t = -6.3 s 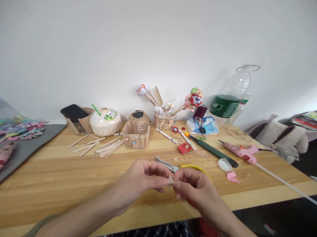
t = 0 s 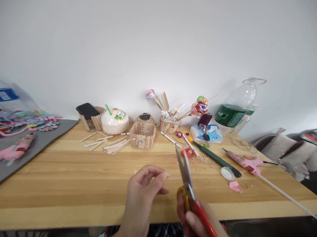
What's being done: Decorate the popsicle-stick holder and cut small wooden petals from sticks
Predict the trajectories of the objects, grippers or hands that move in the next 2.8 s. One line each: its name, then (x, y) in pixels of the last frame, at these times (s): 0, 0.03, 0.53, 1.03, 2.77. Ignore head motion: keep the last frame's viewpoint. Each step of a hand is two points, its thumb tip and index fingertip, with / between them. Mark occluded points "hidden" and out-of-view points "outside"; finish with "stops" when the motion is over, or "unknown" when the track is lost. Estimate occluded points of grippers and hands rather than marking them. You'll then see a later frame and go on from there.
scissors with red and yellow handles: (191, 196) (194, 196) (202, 188) (196, 186) (193, 206)
small wooden petal: (167, 175) (168, 175) (173, 178) (173, 182) (171, 208)
left hand: (167, 172)/(164, 176) (167, 172)/(164, 176) (171, 175)/(168, 175) (174, 182)/(170, 177) (170, 207)/(169, 210)
right hand: (185, 210)/(182, 217) (183, 207)/(181, 213) (175, 189)/(180, 184) (172, 177)/(178, 177) (166, 206)/(179, 208)

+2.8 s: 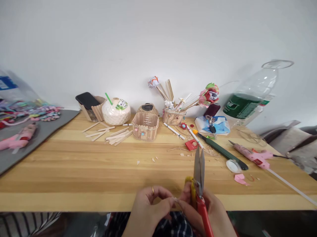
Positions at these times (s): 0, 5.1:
small wooden petal: (175, 199) (165, 175)
left hand: (174, 199)/(173, 201) (164, 172)/(165, 180)

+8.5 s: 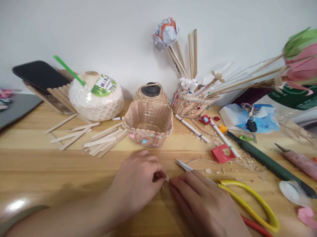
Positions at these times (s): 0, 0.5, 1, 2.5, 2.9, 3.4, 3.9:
left hand: (161, 175)/(162, 181) (163, 173)/(166, 177) (162, 175)/(164, 179) (162, 168)/(163, 174) (153, 169)/(158, 175) (156, 174)/(157, 180) (153, 165)/(155, 170)
right hand: (175, 187)/(171, 187) (177, 189)/(170, 189) (175, 178)/(173, 186) (179, 181)/(172, 183) (183, 182)/(173, 180) (178, 203)/(169, 198) (191, 206)/(180, 197)

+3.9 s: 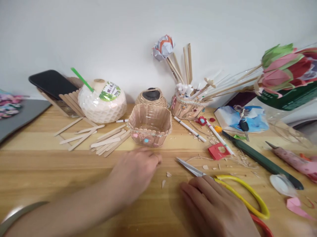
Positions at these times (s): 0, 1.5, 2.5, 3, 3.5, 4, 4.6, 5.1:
left hand: (155, 162)/(157, 168) (156, 171)/(158, 178) (165, 167)/(167, 175) (162, 167)/(165, 173) (163, 173)/(161, 177) (164, 171)/(162, 177) (166, 170)/(167, 178) (168, 172)/(167, 177)
right hand: (190, 195)/(180, 190) (183, 182)/(174, 185) (180, 190)/(168, 183) (193, 196)/(177, 189) (181, 189)/(170, 181) (188, 190)/(175, 182) (183, 195)/(170, 183) (185, 193)/(171, 181)

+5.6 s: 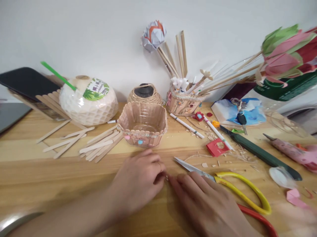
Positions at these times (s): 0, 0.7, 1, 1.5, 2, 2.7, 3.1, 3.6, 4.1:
small wooden petal: hidden hidden (169, 179) (137, 191) stops
small wooden petal: (167, 178) (168, 178) (169, 176) (140, 189) (140, 189) (140, 189) (140, 189) (140, 189) (142, 191)
left hand: (164, 172)/(162, 180) (157, 168)/(162, 174) (161, 175)/(162, 182) (161, 173)/(163, 178) unknown
right hand: (185, 192)/(170, 182) (183, 194)/(170, 179) (184, 191)/(171, 181) (188, 192)/(174, 185) (180, 179)/(177, 186) (172, 173)/(170, 183) (157, 174)/(156, 181) (155, 177)/(149, 185) (147, 185)/(146, 192)

